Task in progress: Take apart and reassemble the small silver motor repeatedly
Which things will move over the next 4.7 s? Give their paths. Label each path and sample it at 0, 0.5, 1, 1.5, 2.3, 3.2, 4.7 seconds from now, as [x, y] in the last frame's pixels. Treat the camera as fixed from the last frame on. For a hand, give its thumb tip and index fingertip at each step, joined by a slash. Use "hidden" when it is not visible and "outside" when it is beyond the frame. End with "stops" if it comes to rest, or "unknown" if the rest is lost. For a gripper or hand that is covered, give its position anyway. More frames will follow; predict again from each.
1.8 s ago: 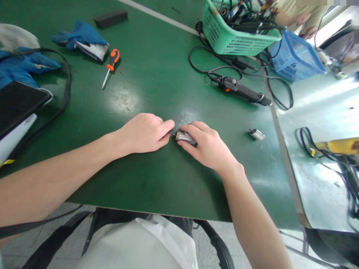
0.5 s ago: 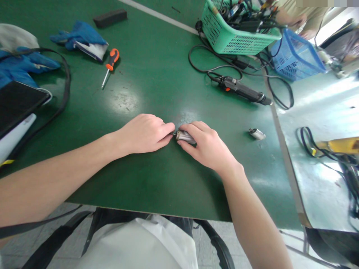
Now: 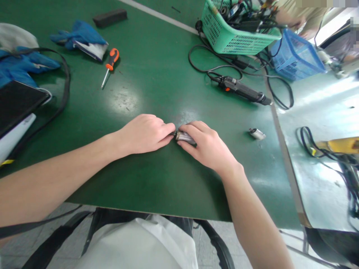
long silver cylindrical motor: [186, 137] [207, 122] [254, 119] hidden hidden [191, 121] [193, 122]
short silver and black motor: [257, 134] [257, 134] hidden hidden hidden [193, 130] [192, 141]
right hand: [181, 141]/[177, 134] [207, 124]/[197, 119] [249, 120]/[245, 116] [232, 117]/[226, 116] [182, 128]/[177, 118] [190, 133]/[192, 128] [191, 143]/[191, 139]

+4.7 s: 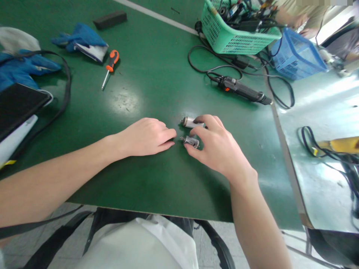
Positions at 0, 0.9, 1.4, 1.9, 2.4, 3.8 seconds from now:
short silver and black motor: [191, 141] [189, 141] [182, 141] stops
right hand: [190, 143]/[190, 139] [188, 142]/[184, 139] [180, 144]/[178, 139] [179, 145]/[180, 142] stops

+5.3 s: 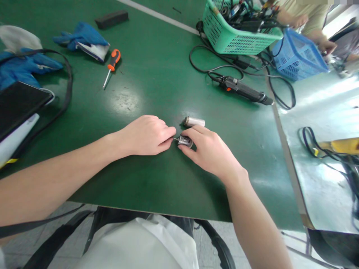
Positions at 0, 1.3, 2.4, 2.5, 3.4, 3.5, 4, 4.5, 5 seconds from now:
long silver cylindrical motor: [195, 122] [195, 122] [195, 122] [195, 122] [186, 133] [184, 135] [184, 137] stops
short silver and black motor: [185, 141] [232, 136] [257, 131] [258, 132] [255, 134] stops
left hand: [171, 139]/[164, 138] [176, 146]/[166, 138] [176, 144]/[166, 139] [175, 144]/[166, 139] [172, 138]/[170, 131] [171, 139]/[170, 132] [171, 136]/[169, 133] stops
right hand: [182, 145]/[182, 140] [229, 140]/[224, 136] [252, 133]/[250, 128] [252, 134]/[254, 124] [181, 136]/[177, 127] [179, 139]/[177, 130] [178, 141]/[178, 132] [178, 141]/[180, 136] [179, 142]/[178, 135]

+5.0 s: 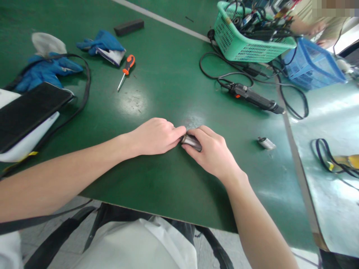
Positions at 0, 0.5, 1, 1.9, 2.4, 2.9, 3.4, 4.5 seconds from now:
long silver cylindrical motor: [192, 142] [192, 143] [192, 143] [192, 143] [192, 143] [192, 143] [192, 143] [266, 133]
right hand: [186, 145]/[186, 139] [186, 145]/[186, 142] [186, 146]/[186, 141] [186, 146]/[186, 141] [186, 146]/[186, 142] [186, 146]/[186, 141] [186, 147]/[184, 139] [262, 134]/[258, 127]

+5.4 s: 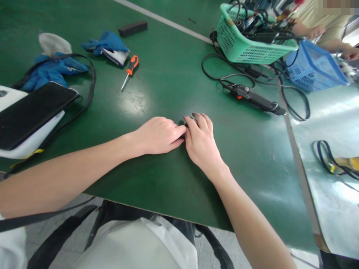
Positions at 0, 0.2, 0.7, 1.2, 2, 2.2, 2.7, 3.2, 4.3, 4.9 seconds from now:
long silver cylindrical motor: hidden hidden [200, 123] [201, 122] [202, 127] [199, 132] [202, 128] [201, 124] [199, 128] [201, 129]
short silver and black motor: hidden hidden [202, 133] [203, 139] [199, 141] [196, 144] [196, 140] stops
right hand: [191, 130]/[183, 118] [194, 128]/[189, 116] [198, 138]/[199, 129] [198, 140]/[197, 136] [195, 144]/[195, 141] [192, 146]/[192, 144] [193, 144]/[192, 138] [186, 151]/[192, 132] [193, 145]/[192, 143] [193, 145]/[193, 147]

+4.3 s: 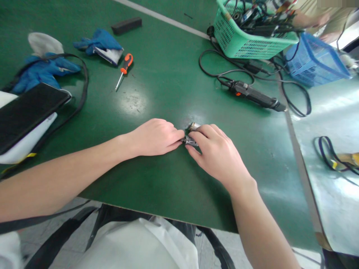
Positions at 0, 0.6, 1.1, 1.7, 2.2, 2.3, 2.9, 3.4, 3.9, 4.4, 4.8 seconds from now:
right hand: [190, 145]/[190, 143] [190, 145]/[190, 147] [189, 147]/[190, 148] [188, 146]/[189, 147] [187, 146]/[187, 145] [186, 146]/[186, 145] [186, 146]/[185, 143] [185, 147]/[184, 141] [183, 144]/[182, 136] stops

